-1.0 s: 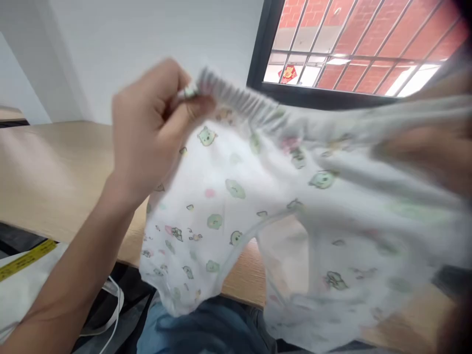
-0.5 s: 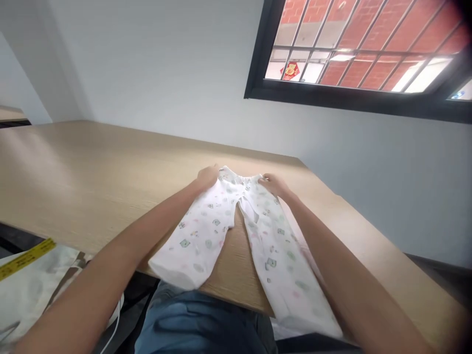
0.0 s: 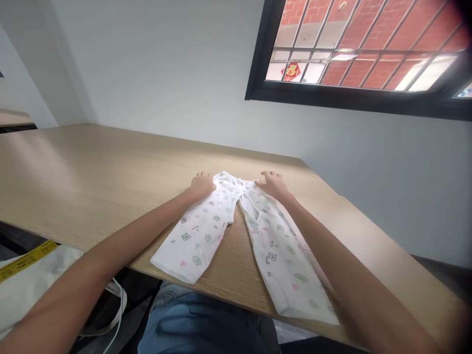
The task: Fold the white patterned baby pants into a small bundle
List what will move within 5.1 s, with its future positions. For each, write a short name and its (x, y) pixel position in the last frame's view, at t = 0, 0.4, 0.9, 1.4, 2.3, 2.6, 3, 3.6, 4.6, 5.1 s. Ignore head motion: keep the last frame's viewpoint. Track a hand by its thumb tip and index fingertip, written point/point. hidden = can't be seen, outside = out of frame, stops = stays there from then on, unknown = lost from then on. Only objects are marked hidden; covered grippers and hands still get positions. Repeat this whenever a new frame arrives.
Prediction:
white patterned baby pants: (240, 216) (236, 213) (236, 213) (236, 213) (243, 216) (240, 210) (206, 222) (235, 233) (234, 239) (238, 215)
left hand: (217, 186)/(214, 181) (221, 219)/(224, 211) (214, 262)/(212, 262) (292, 241)/(284, 226) (333, 312)/(327, 306) (284, 266)/(282, 276) (166, 247)/(171, 240) (229, 241)/(235, 237) (207, 292)/(236, 291) (211, 243)/(227, 235)
right hand: (255, 182)/(258, 175) (214, 191)/(206, 188) (226, 178)/(224, 183) (251, 197)/(243, 192) (262, 191)/(262, 179) (261, 177)/(261, 180) (213, 182)/(209, 181) (226, 204)/(217, 195) (229, 196)/(228, 191) (239, 266)/(248, 277)

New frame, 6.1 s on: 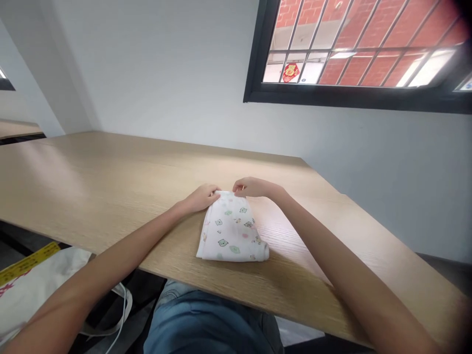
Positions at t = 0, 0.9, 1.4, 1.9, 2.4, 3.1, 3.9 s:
white patterned baby pants: (231, 230) (230, 230) (228, 226) (230, 224) (231, 241) (231, 242) (229, 251)
left hand: (222, 194)/(224, 196) (222, 197)/(227, 188) (219, 264)/(227, 244) (211, 248)/(221, 249) (210, 221)/(213, 226) (224, 241)/(218, 219) (214, 262)/(208, 266)
right hand: (239, 196)/(234, 196) (191, 336)/(187, 265) (254, 269)/(235, 228) (261, 240)/(244, 240) (249, 242)/(248, 246) (243, 246)/(238, 222) (247, 228)/(249, 219)

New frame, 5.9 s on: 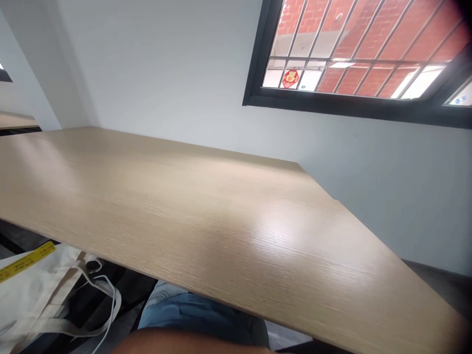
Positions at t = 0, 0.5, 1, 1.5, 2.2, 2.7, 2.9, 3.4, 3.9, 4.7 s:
white patterned baby pants: hidden (365, 307) (257, 222) (230, 221) (228, 220) (228, 220) (228, 220) (228, 220) (227, 221) (201, 229)

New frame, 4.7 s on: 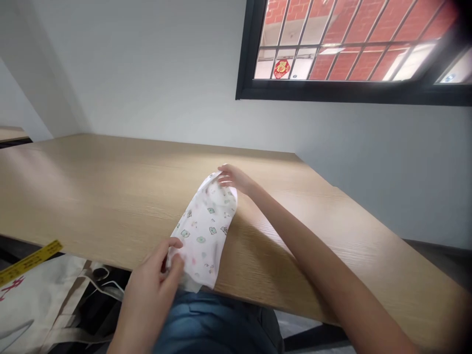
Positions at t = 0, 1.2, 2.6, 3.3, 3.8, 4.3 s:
white patterned baby pants: (205, 228) (226, 233) (229, 259) (228, 234) (230, 232) (225, 224)
left hand: (180, 253)/(181, 252) (246, 298)/(251, 260) (211, 256)/(218, 250) (217, 195)/(227, 192) (220, 203)/(226, 192) (226, 254)/(229, 235)
right hand: (222, 168)/(216, 171) (223, 193)/(219, 185) unknown

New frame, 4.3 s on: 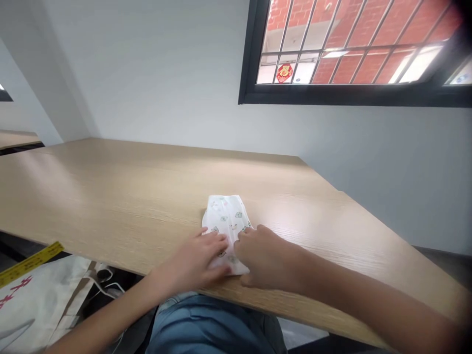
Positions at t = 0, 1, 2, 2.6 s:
white patterned baby pants: (226, 228) (235, 239) (222, 238) (223, 251)
left hand: (227, 258)/(231, 239) (207, 235)/(213, 232) (205, 242)/(203, 222) (209, 250)/(204, 252)
right hand: (246, 278)/(247, 270) (254, 228)/(252, 232) (231, 222)/(223, 220) (246, 231)/(247, 220)

